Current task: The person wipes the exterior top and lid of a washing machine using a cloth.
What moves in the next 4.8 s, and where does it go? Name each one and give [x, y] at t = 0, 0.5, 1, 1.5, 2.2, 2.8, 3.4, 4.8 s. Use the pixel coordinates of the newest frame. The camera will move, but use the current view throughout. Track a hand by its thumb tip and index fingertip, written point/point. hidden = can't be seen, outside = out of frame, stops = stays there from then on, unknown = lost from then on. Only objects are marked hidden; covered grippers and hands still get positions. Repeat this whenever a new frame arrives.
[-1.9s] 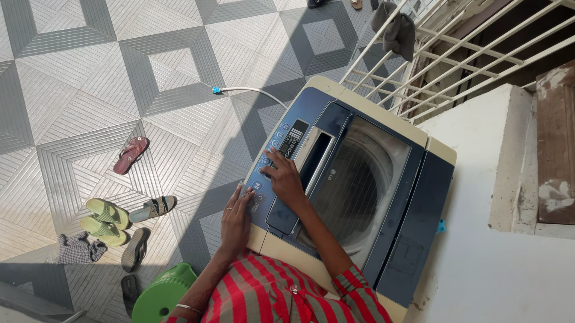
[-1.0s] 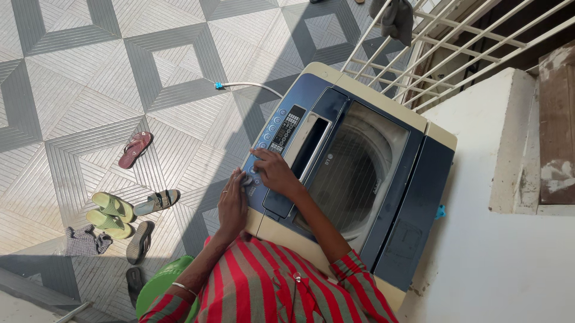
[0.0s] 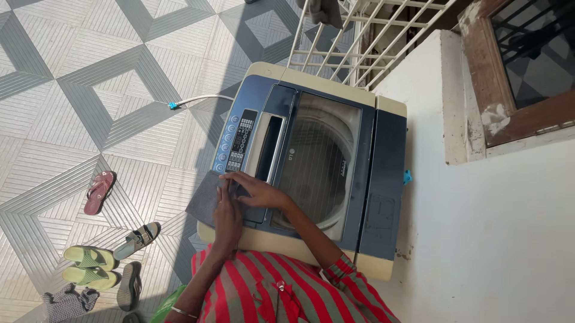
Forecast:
folded grey cloth: [206, 198] [276, 198] [290, 188] [298, 128] [299, 129] [257, 97] [323, 93] [366, 222]
left hand: [234, 200]/[226, 181] [291, 225]/[298, 208] [273, 171]/[274, 154] [276, 171]/[275, 156] [275, 172]/[273, 161] [284, 178]/[274, 162] stops
right hand: [239, 203]/[222, 178] [301, 210]/[284, 194] [276, 195]/[293, 171] [283, 126]/[303, 107] [283, 127]/[301, 108] [238, 100]/[252, 79] [310, 79]/[326, 66] [351, 212]/[376, 201]

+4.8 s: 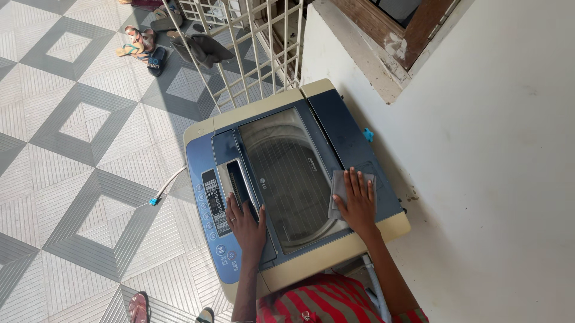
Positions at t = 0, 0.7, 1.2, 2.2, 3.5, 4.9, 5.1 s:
folded grey cloth: [352, 195] [238, 143] [224, 152] [272, 142] [250, 158] [338, 213] [328, 222]
right hand: [335, 196]/[347, 172] [226, 148]/[221, 131] [211, 160]/[201, 145] [259, 148]/[255, 129] [236, 168]/[230, 147] [322, 220]/[326, 196] [313, 232]/[315, 206]

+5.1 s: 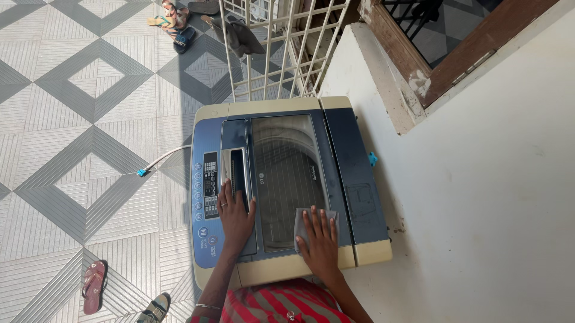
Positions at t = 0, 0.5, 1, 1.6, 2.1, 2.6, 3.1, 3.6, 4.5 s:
folded grey cloth: [315, 231] [279, 244] [313, 242] [294, 213] [264, 150] [256, 143] [266, 249] [265, 254] [241, 231]
left hand: [252, 199]/[241, 194] [250, 200]/[239, 195] [252, 200]/[241, 195] [253, 197]/[244, 192] [257, 198]/[244, 192] [253, 201]/[239, 190] [204, 211]/[216, 198] [243, 226]/[238, 213] [221, 245]/[225, 233]
right hand: [299, 237]/[307, 213] [261, 261]/[262, 232] [306, 245]/[313, 223] [279, 222]/[277, 200] [248, 154]/[247, 135] [240, 145]/[242, 125] [246, 268]/[247, 238] [247, 278]/[247, 248] [233, 259]/[223, 233]

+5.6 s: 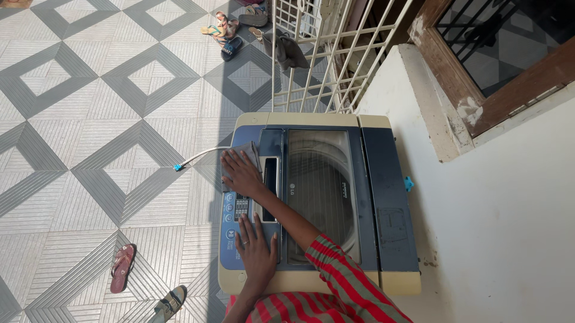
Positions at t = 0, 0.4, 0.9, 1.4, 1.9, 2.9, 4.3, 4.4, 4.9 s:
folded grey cloth: [241, 167] [241, 178] [240, 173] [276, 131] [284, 155] [281, 179] [353, 149] [318, 159] [306, 167]
left hand: [273, 235]/[253, 216] [273, 235]/[253, 215] [273, 235]/[253, 216] [272, 234]/[251, 215] [269, 211]/[250, 194] [262, 207]/[252, 191] [267, 208]/[254, 192] [267, 209]/[254, 193] [301, 196]/[290, 176]
right hand: [223, 178]/[223, 157] [223, 192]/[221, 170] [223, 187]/[219, 165] [258, 136]/[260, 117] [269, 162]/[268, 143] [265, 210]/[265, 191] [372, 153]/[358, 134] [343, 162]/[322, 149] [314, 163]/[312, 159]

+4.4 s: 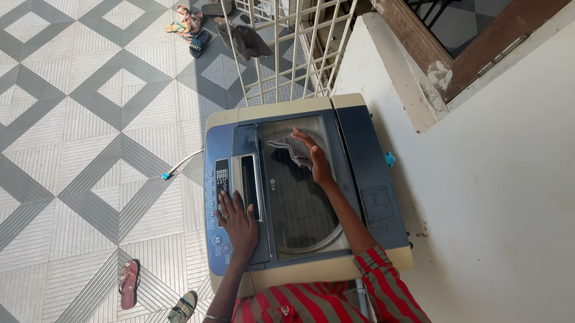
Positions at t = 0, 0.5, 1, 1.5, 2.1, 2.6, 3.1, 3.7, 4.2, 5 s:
folded grey cloth: [293, 150] [284, 159] [269, 144] [217, 160] [234, 232] [263, 209] [266, 193] [266, 201] [267, 193] [259, 140]
left hand: [249, 207]/[235, 192] [281, 189]/[267, 171] [296, 157]/[286, 135] [244, 164]/[228, 145] [271, 243]/[246, 219] [294, 234]/[280, 205] [298, 218]/[286, 188] [293, 221]/[283, 195] [288, 203]/[278, 180] [280, 144]/[268, 124]
right hand: [317, 150]/[296, 139] [292, 154]/[289, 150] [316, 139]/[313, 137] [313, 142]/[311, 141] [306, 148]/[306, 145] stops

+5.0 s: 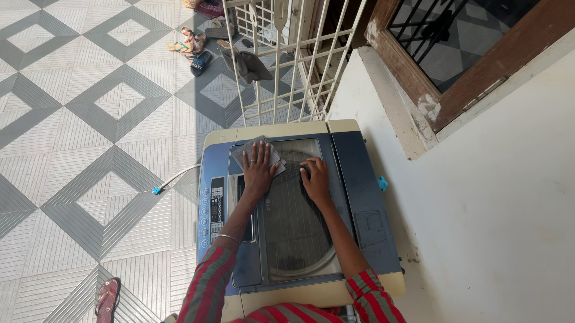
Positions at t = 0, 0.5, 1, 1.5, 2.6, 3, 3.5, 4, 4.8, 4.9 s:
folded grey cloth: [258, 159] [231, 153] [214, 183] [227, 232] [225, 204] [225, 203] [225, 204] [224, 204] [231, 248] [236, 250]
left hand: [278, 163]/[267, 144] [248, 153]/[236, 138] [230, 181]/[216, 166] [253, 235]/[232, 216] [243, 221]/[232, 190] [243, 221]/[232, 190] [243, 220]/[232, 190] [243, 220]/[232, 190] [255, 261]/[239, 236] [260, 265]/[246, 238]

